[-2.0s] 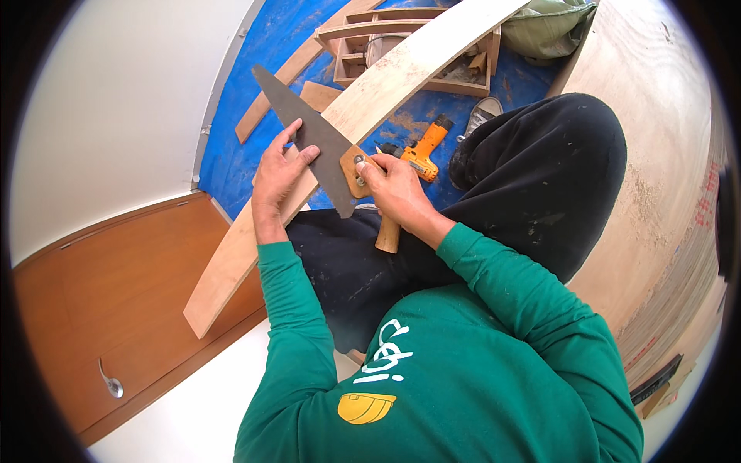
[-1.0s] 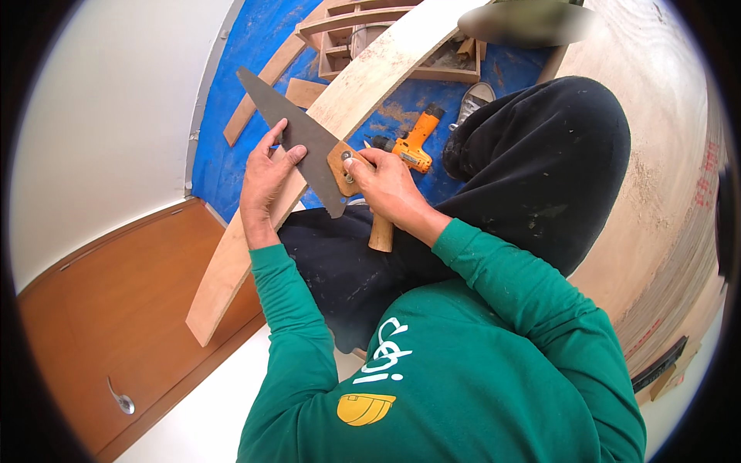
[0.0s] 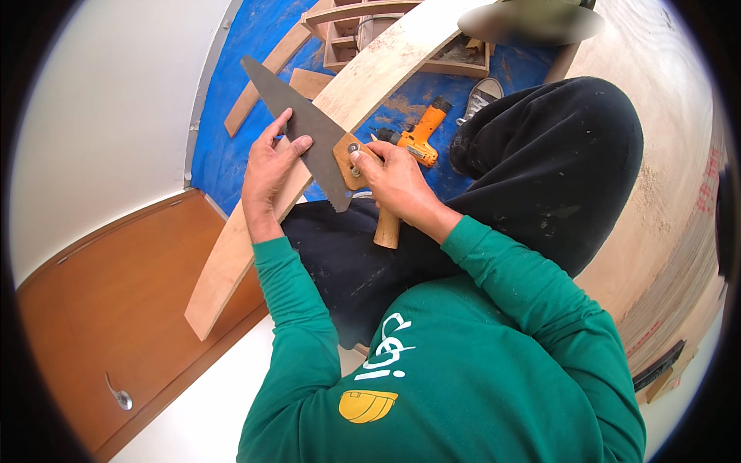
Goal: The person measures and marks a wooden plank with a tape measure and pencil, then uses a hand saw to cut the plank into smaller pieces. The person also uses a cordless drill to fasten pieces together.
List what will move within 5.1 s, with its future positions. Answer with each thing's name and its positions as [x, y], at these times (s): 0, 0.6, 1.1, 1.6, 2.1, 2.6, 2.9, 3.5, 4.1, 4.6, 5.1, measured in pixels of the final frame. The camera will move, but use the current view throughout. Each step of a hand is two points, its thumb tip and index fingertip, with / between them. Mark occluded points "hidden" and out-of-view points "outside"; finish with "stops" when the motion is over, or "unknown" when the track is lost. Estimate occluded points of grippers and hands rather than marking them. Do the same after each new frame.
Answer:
hand saw with wooden handle: [321, 138] [321, 136] [321, 137] [323, 137] [326, 135] [325, 134] [296, 139] [286, 139] [319, 124] [380, 101] [363, 114]
long pale wooden plank: [348, 96] [349, 94] [349, 95] [346, 99] [340, 101] [351, 96] [340, 106] [340, 106] [351, 86] [352, 62] [381, 55]
yellow pencil: [375, 139] [377, 137] [375, 137] [386, 123] [402, 103] [427, 73] [672, 157] [614, 219] stops
left hand: [311, 140]/[292, 114] [311, 139]/[292, 112] [310, 139]/[291, 114] [314, 139]/[292, 114] [316, 136]/[296, 110] [309, 131]/[287, 102] [262, 131]/[230, 111] [249, 135]/[233, 107] [294, 143]/[290, 143] [312, 101]/[294, 98] [342, 69]/[338, 71]
right hand: [356, 154]/[359, 162] [358, 153]/[361, 159] [358, 153]/[360, 159] [383, 118]/[356, 80] [323, 97]/[324, 96] [440, 82]/[433, 62] [669, 164]/[665, 162] [651, 170]/[654, 146] [383, 193]/[384, 173] [439, 165]/[455, 160] [419, 168]/[438, 157]

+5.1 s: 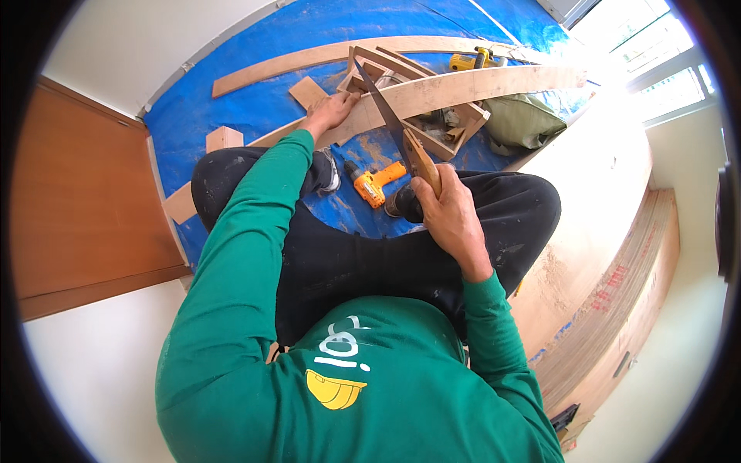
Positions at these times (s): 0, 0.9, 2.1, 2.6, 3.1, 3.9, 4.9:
hand saw with wooden handle: [397, 127] [384, 169] [338, 137] [341, 162] [341, 160] [309, 115] [304, 114]
long pale wooden plank: [388, 105] [351, 121] stops
left hand: [359, 97]/[348, 98] [315, 116]/[308, 123] [315, 112]/[312, 117] [315, 111]/[313, 116] [318, 112]/[315, 114] [318, 119]/[315, 116] [330, 137]/[316, 121]
right hand: [417, 180]/[427, 182] [417, 239]/[426, 214] [375, 184]/[381, 160] [388, 227]/[391, 193] [391, 209]/[391, 180] [336, 149]/[344, 132] [326, 133]/[336, 126]

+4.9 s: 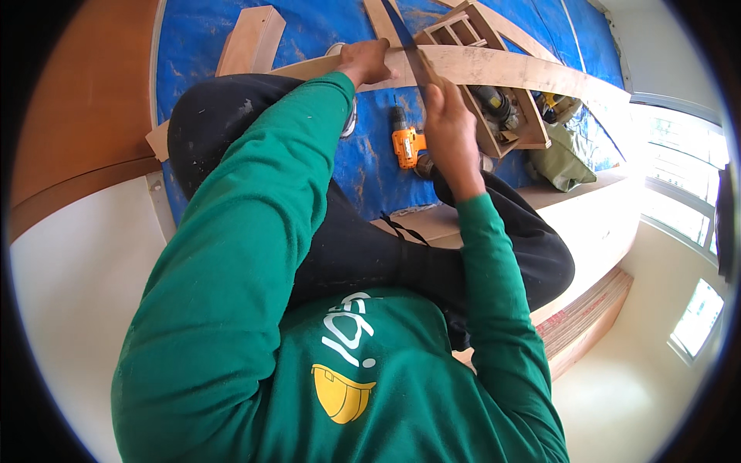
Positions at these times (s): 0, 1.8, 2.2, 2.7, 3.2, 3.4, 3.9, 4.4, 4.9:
hand saw with wooden handle: [411, 49] [444, 130] [428, 85] [405, 40] [415, 65] [407, 45] [405, 43] [437, 108] [450, 136]
right hand: [431, 88]/[437, 83] [483, 203]/[486, 175] [455, 131]/[456, 118] [430, 77]/[433, 72] [448, 116]/[447, 107] [434, 85]/[433, 81] [429, 83]/[432, 76] [475, 170]/[474, 152] [504, 240]/[497, 217]

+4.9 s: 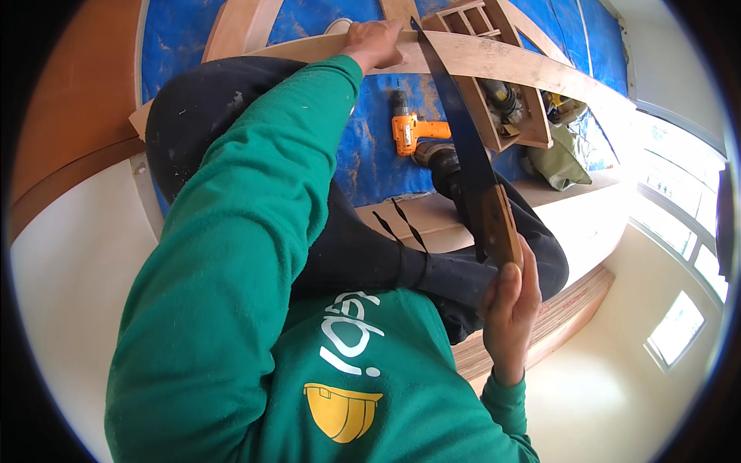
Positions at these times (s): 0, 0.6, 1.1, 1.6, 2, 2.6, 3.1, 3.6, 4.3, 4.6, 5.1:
hand saw with wooden handle: [465, 139] [460, 127] [439, 70] [421, 24] [449, 101] [454, 113] [459, 130] [438, 80] [458, 132] [422, 35] [444, 99]
right hand: [510, 254]/[504, 226] [501, 228]/[496, 204] [470, 129]/[464, 115] [444, 67]/[444, 63] [485, 177]/[487, 152] [493, 200]/[491, 178] [506, 233]/[499, 211] [471, 147]/[468, 132] [495, 217]/[491, 200] [444, 69]/[446, 68] [475, 166]/[477, 149]

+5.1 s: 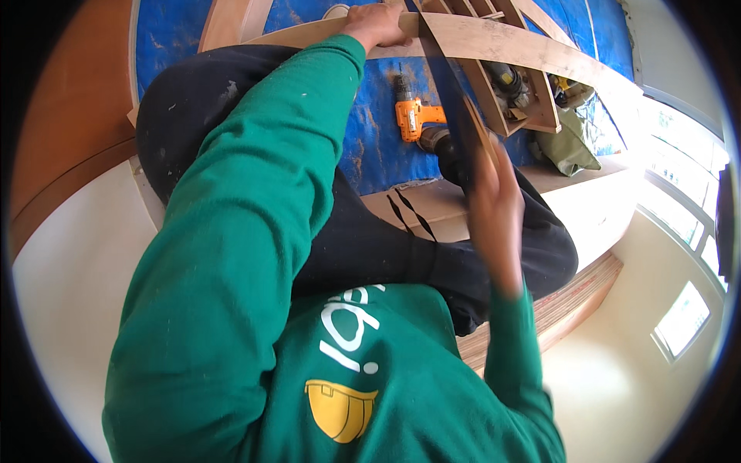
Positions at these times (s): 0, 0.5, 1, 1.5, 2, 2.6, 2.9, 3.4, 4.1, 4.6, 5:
hand saw with wooden handle: [449, 83] [474, 132] [466, 124] [444, 73] [430, 29] [430, 30] [473, 139] [464, 130] [467, 134] [453, 30] [498, 131]
long pale wooden plank: [435, 35] [437, 36] [437, 35] [434, 36] [436, 36] [436, 36] [437, 38] [435, 36] [432, 38] [452, 33] [452, 28]
left hand: [405, 42]/[392, 18] [403, 39]/[393, 15] [405, 42]/[398, 15] [405, 42]/[394, 14] [407, 43]/[398, 15] [408, 42]/[398, 15] [404, 42]/[397, 17] [404, 38]/[394, 15] [393, 33]/[390, 22] [425, 34]/[413, 11] [424, 27]/[414, 6]
right hand: [483, 153]/[485, 134] [516, 232]/[513, 208] [500, 209]/[500, 186] [473, 129]/[472, 114] [453, 73]/[453, 68] [451, 73]/[454, 69] [516, 229]/[509, 206] [496, 216]/[496, 196] [505, 220]/[504, 197] [479, 74]/[475, 70] [522, 229]/[523, 202]

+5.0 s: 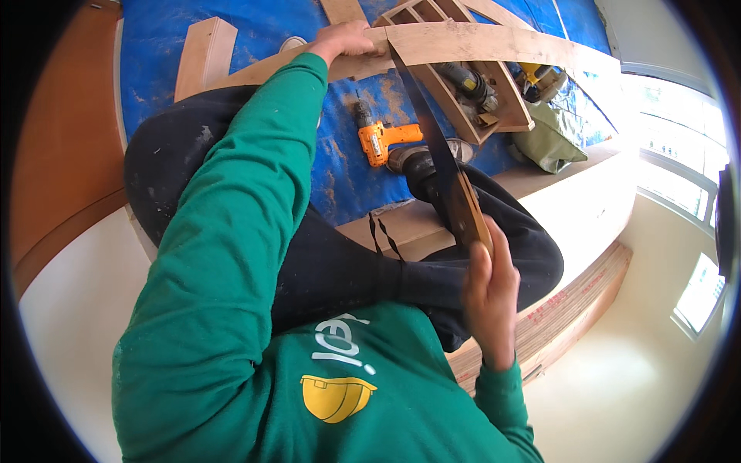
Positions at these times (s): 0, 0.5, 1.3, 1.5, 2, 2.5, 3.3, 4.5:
hand saw with wooden handle: [438, 141] [426, 110] [425, 109] [389, 38] [396, 56] [417, 104] [390, 43] [390, 48]
left hand: [376, 49]/[365, 30] [378, 48]/[364, 31] [378, 54]/[364, 37] [380, 51]/[363, 33] [371, 19]/[358, 30] [372, 22]/[359, 36] [373, 18]/[359, 33] [367, 19]/[353, 33]
right hand: [478, 241]/[479, 212] [469, 191]/[468, 172] [463, 177]/[461, 162] [415, 79]/[419, 72] [417, 99]/[426, 86] [450, 173]/[454, 153] [409, 75]/[416, 69] [409, 81]/[418, 74]

